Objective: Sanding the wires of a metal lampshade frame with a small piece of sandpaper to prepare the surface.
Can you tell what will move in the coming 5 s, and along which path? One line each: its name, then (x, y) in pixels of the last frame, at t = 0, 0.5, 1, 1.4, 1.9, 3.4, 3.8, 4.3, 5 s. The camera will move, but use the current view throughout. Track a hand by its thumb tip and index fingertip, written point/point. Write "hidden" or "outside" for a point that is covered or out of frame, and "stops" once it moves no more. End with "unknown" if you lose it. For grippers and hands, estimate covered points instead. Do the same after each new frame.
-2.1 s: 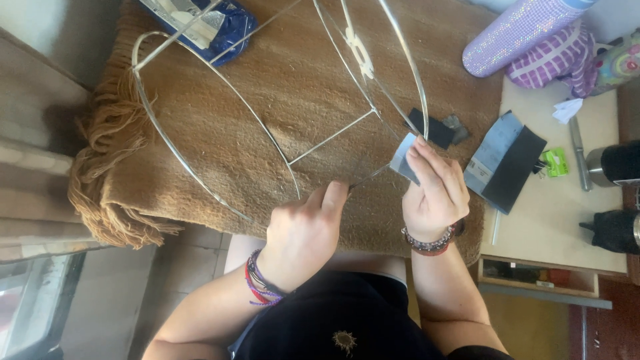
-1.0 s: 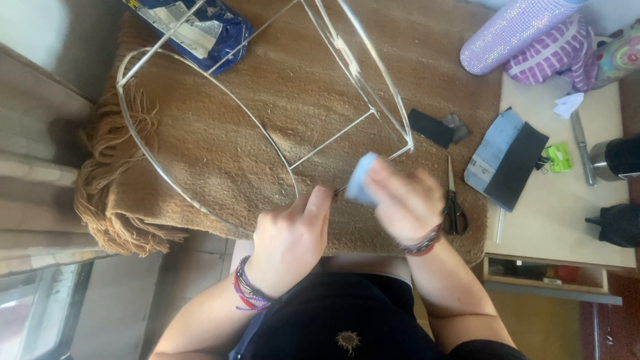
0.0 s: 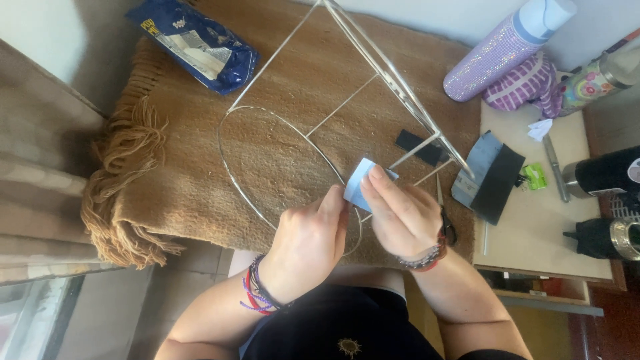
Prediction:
metal wire lampshade frame: (342, 133) (343, 135) (340, 136) (336, 118) (348, 112) (299, 129) (300, 136) (304, 136) (305, 127)
small folded blue-backed sandpaper piece: (364, 183) (384, 164) (463, 195) (464, 153) (442, 157) (416, 209) (380, 207) (377, 210) (368, 221)
left hand: (343, 211)/(336, 214) (350, 208)/(345, 209) (345, 208)/(346, 197) (350, 189)/(346, 183) (323, 201)/(316, 164) (351, 224)/(350, 225) (356, 225)/(359, 226) stops
right hand: (374, 184)/(364, 179) (405, 172)/(394, 163) (485, 198)/(472, 197) (468, 161)/(457, 177) (439, 165)/(435, 183) (424, 215)/(416, 204) (392, 212)/(377, 208) (396, 216)/(373, 209) (385, 227)/(366, 221)

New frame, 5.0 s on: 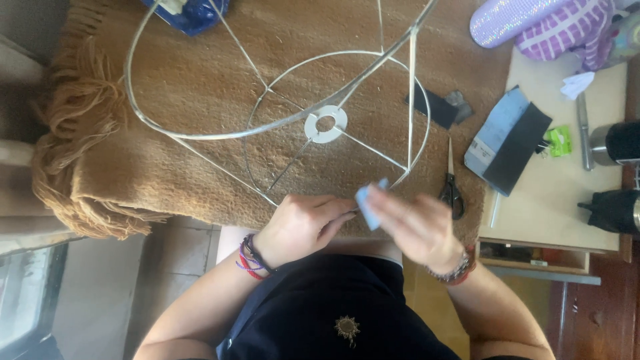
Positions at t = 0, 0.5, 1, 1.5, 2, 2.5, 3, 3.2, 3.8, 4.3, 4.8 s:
metal wire lampshade frame: (295, 88) (284, 66) (285, 58) (300, 52) (359, 81) (358, 90) (367, 85) (363, 85) (363, 78) (349, 75) (345, 83)
small folded blue-backed sandpaper piece: (370, 204) (392, 180) (381, 183) (446, 143) (450, 197) (374, 203) (376, 201) (388, 187) (406, 168) (400, 157) (354, 198)
left hand: (353, 212)/(356, 210) (336, 210)/(346, 209) (335, 204)/(345, 204) (305, 190)/(307, 195) (339, 216)/(299, 196) (350, 222)/(314, 200) (351, 222)/(314, 200) (351, 221)/(315, 198) (348, 220)/(309, 197) (325, 215)/(287, 194) (315, 220)/(279, 200)
right hand: (389, 212)/(367, 205) (406, 181)/(389, 177) (396, 180)/(376, 181) (454, 148)/(446, 140) (451, 195)/(450, 197) (391, 220)/(374, 207) (392, 215)/(375, 213) (403, 207)/(386, 197) (426, 201)/(391, 189) (412, 184)/(412, 158) (394, 196)/(369, 187)

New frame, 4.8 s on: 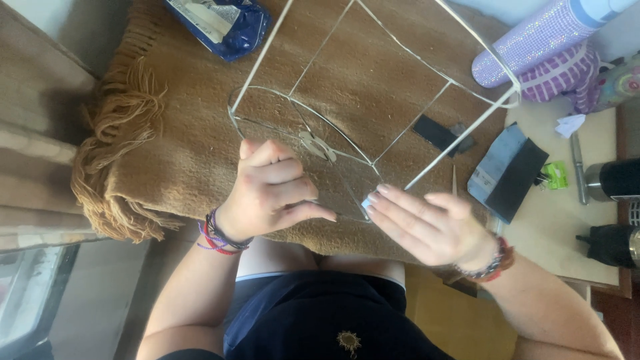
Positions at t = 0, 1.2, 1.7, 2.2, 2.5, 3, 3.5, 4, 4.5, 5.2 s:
metal wire lampshade frame: (370, 100) (383, 109) (365, 96) (347, 92) (351, 92) (362, 97) (401, 110) (394, 121) (410, 138) (383, 158)
small folded blue-backed sandpaper piece: (369, 203) (396, 208) (385, 189) (469, 144) (407, 149) (393, 169) (414, 197) (393, 192) (378, 188) (375, 165)
left hand: (336, 217)/(304, 198) (350, 233)/(317, 213) (329, 219)/(295, 204) (310, 210)/(280, 194) (315, 212)/(284, 196) (327, 216)/(294, 198) (275, 179)/(242, 116) (324, 144)/(333, 143) (322, 163)/(314, 157) (313, 191)/(305, 194)
right hand: (405, 203)/(384, 193) (436, 219)/(404, 201) (465, 185)/(417, 171) (475, 149)/(456, 147) (418, 171)/(399, 163) (413, 175)/(398, 170) (426, 203)/(413, 201) (438, 220)/(423, 216) (393, 196)/(382, 189) (390, 177)/(371, 167)

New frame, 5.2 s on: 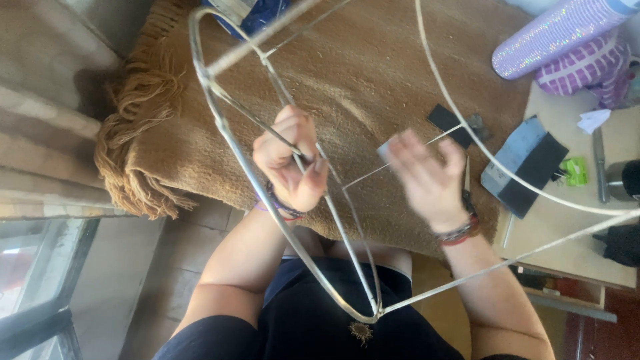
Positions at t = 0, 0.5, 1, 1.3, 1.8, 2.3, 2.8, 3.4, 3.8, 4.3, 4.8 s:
metal wire lampshade frame: (395, 135) (382, 124) (383, 108) (382, 104) (361, 85) (360, 81) (366, 79) (366, 83) (371, 79) (359, 80) (402, 96)
small folded blue-backed sandpaper piece: (386, 151) (394, 150) (367, 180) (362, 190) (422, 143) (387, 168) (373, 176) (364, 181) (385, 164) (390, 159) (379, 157)
left hand: (324, 165)/(316, 170) (312, 135)/(305, 150) (302, 120)/(295, 139) (299, 114)/(290, 132) (285, 101)/(278, 120) (282, 98)/(275, 114) (284, 98)/(277, 117) (284, 99)/(276, 116) (286, 98)/(278, 116) (281, 96)/(273, 112) (318, 113)/(305, 129)
right hand: (400, 163)/(382, 152) (405, 169)/(391, 158) (379, 198)/(360, 186) (391, 193)/(375, 184) (437, 160)/(413, 146) (427, 170)/(406, 155) (402, 179)/(384, 171) (438, 150)/(418, 138) (437, 152)/(417, 138) (429, 172)/(419, 166) (401, 166)/(382, 152)

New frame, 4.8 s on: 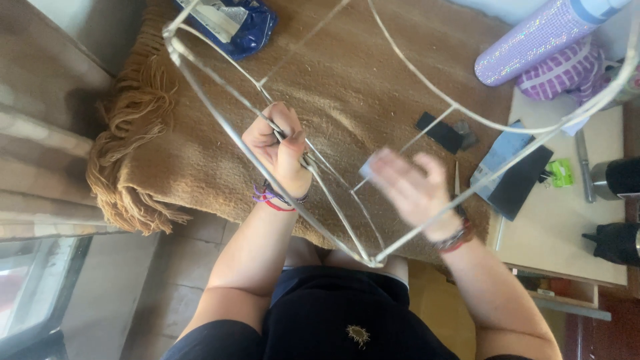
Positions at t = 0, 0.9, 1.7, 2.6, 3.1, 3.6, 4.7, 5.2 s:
metal wire lampshade frame: (385, 110) (435, 124) (430, 122) (382, 89) (378, 77) (348, 90) (358, 120) (350, 129)
small folded blue-backed sandpaper piece: (368, 168) hidden hidden (379, 208) (421, 174) (433, 175) (449, 205) (388, 197)
left hand: (306, 129)/(294, 144) (364, 172)/(345, 183) (370, 171)/(353, 178) (311, 103)/(305, 118) (299, 100)/(321, 123) (304, 114)/(309, 99) (354, 131)/(343, 91) (348, 213)/(339, 202)
right hand: (390, 176)/(370, 163) (366, 193)/(360, 193) (371, 175)/(364, 173) (396, 216)/(381, 209) (433, 187)/(420, 174) (450, 172)/(425, 166) (440, 211)/(446, 200) (401, 202)/(385, 200)

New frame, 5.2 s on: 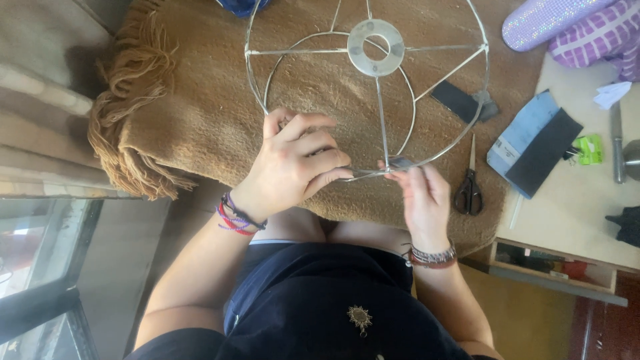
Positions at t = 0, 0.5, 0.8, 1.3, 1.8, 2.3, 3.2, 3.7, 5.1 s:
metal wire lampshade frame: (360, 80) (332, 62) (322, 62) (329, 63) (333, 52) (338, 56) (346, 53) (345, 52) (364, 49)
small folded blue-backed sandpaper piece: (400, 163) (352, 149) (359, 152) (360, 155) (356, 153) (354, 159) (353, 168) (350, 161) (383, 150)
left hand: (354, 173)/(345, 162) (324, 147)/(305, 136) (322, 147)/(305, 136) (327, 148)/(306, 138) (327, 148)/(305, 137) (327, 148)/(304, 138) (332, 148)/(307, 141) (332, 145)/(303, 141) (367, 145)/(333, 144)
right hand: (414, 169)/(396, 167) (370, 158)/(358, 150) (371, 155)/(361, 149) (364, 154)/(351, 152) (357, 153)/(344, 157) (358, 159)/(347, 156) (364, 157)/(355, 174) (364, 149)/(346, 159) (388, 157)/(381, 148)

